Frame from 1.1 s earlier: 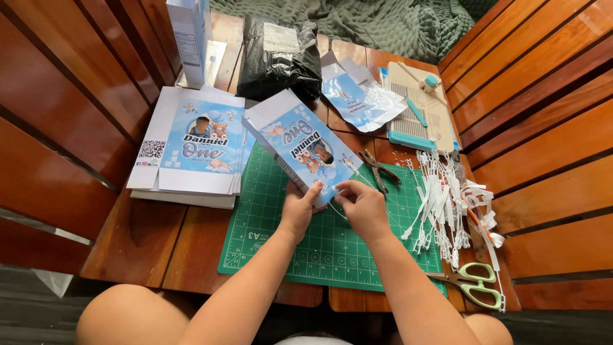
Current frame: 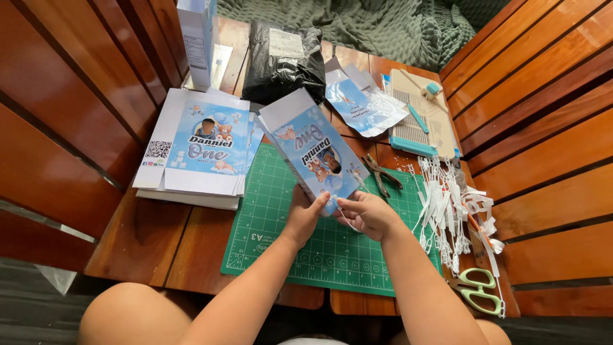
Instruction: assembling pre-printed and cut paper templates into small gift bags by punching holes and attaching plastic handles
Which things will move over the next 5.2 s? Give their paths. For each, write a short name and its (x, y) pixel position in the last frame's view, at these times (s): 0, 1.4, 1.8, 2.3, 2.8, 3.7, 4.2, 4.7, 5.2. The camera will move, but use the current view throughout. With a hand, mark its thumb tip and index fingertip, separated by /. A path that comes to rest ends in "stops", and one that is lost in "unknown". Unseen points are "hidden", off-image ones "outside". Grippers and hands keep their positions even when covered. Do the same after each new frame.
blue printed paper gift bag: (312, 150) (318, 150) (320, 149) (322, 147) (316, 161) (333, 168) (342, 159) (348, 158) (344, 173)
white plastic bag handle: (358, 222) (360, 227) (362, 229) (363, 229) (371, 220) (355, 259) (348, 257) (350, 261) (347, 282)
left hand: (328, 188)/(314, 182) (332, 189)/(319, 183) (332, 190)/(319, 184) (333, 191)/(319, 183) (323, 179)/(311, 184) (316, 197)/(307, 194) (312, 201)/(306, 200) (310, 198)/(308, 198) (321, 204)/(316, 197)
right hand: (334, 201)/(340, 198) (333, 200)/(333, 203) (335, 206)/(335, 208) (334, 205)/(337, 207) (377, 173)/(380, 170) (360, 196)/(363, 199) (366, 203)/(369, 198) (371, 206)/(373, 203) (370, 192)/(366, 193)

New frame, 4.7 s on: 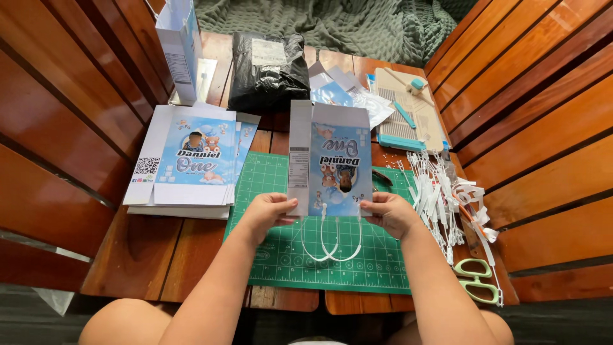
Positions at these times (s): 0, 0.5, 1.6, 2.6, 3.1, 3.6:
blue printed paper gift bag: (330, 159) (326, 173) (341, 219) (371, 88) (352, 96) (348, 98)
white plastic bag handle: (342, 260) (338, 280) (276, 308) (354, 19) (344, 64) hidden
left hand: (297, 200)/(296, 201) (308, 205)/(303, 199) (317, 213)/(317, 218) (280, 186)/(284, 181) (278, 187)/(281, 182) (277, 190)/(280, 184)
right hand: (359, 204)/(362, 201) (355, 190)/(351, 191) (383, 205)/(378, 194) (369, 116)/(375, 116) (354, 117)/(352, 122) (320, 178)/(320, 179)

